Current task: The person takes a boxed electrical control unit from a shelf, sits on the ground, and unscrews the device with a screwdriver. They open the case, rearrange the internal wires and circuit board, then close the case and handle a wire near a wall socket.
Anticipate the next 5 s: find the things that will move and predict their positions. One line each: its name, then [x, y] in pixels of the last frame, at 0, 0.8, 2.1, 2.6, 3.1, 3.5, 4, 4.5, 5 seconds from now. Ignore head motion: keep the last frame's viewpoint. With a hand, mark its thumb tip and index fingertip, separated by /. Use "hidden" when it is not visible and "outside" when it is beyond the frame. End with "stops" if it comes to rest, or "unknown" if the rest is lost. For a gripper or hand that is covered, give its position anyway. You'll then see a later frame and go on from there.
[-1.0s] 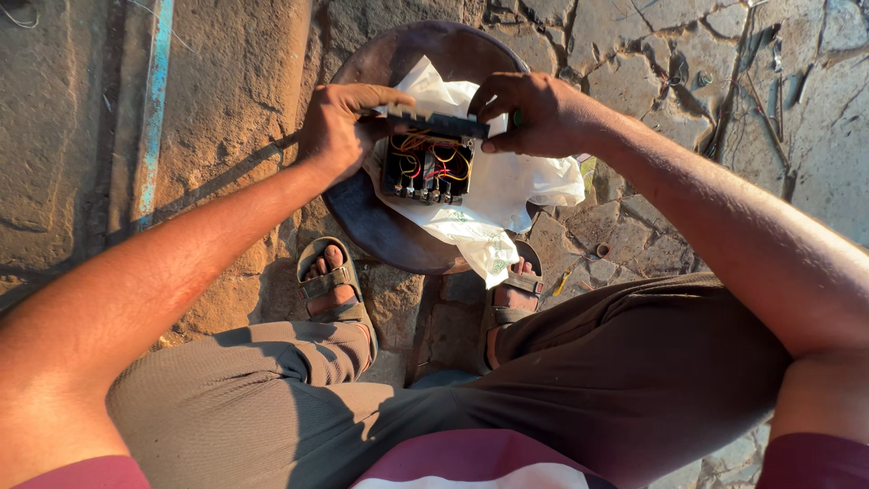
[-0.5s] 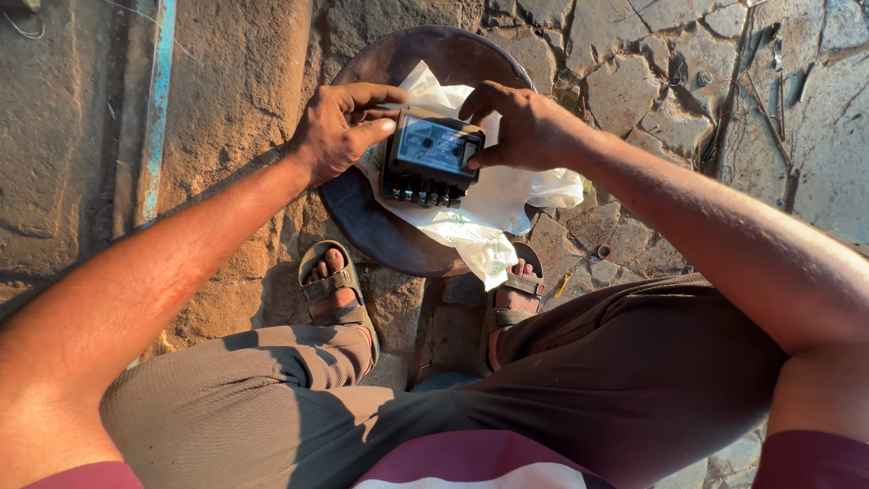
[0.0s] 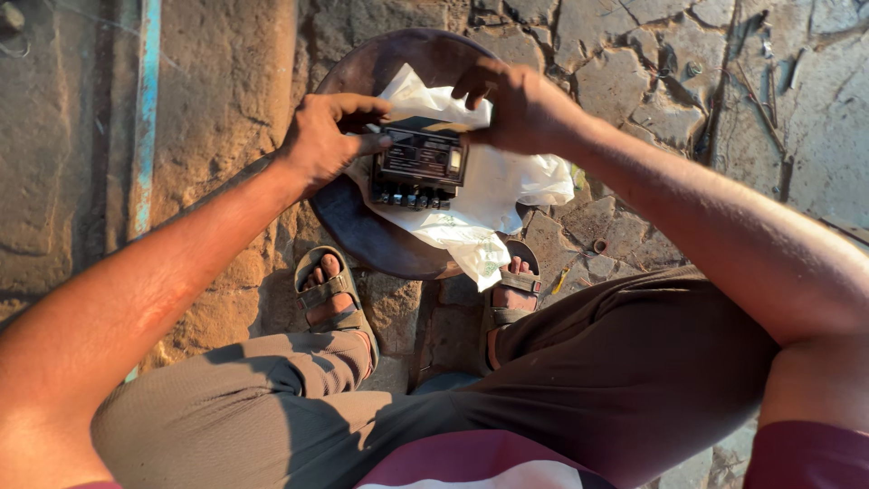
black control unit cover with label: [424, 155] [424, 131] stops
socket test board with bulb: hidden hidden hidden hidden hidden outside [97, 228] [160, 255] [16, 464]
red and white test wires: hidden hidden hidden hidden outside outside [169, 142] [146, 174] outside
left hand: [390, 143]/[392, 106] [255, 108]/[248, 96] outside unknown
right hand: [465, 141]/[461, 94] [465, 88]/[453, 57] unknown

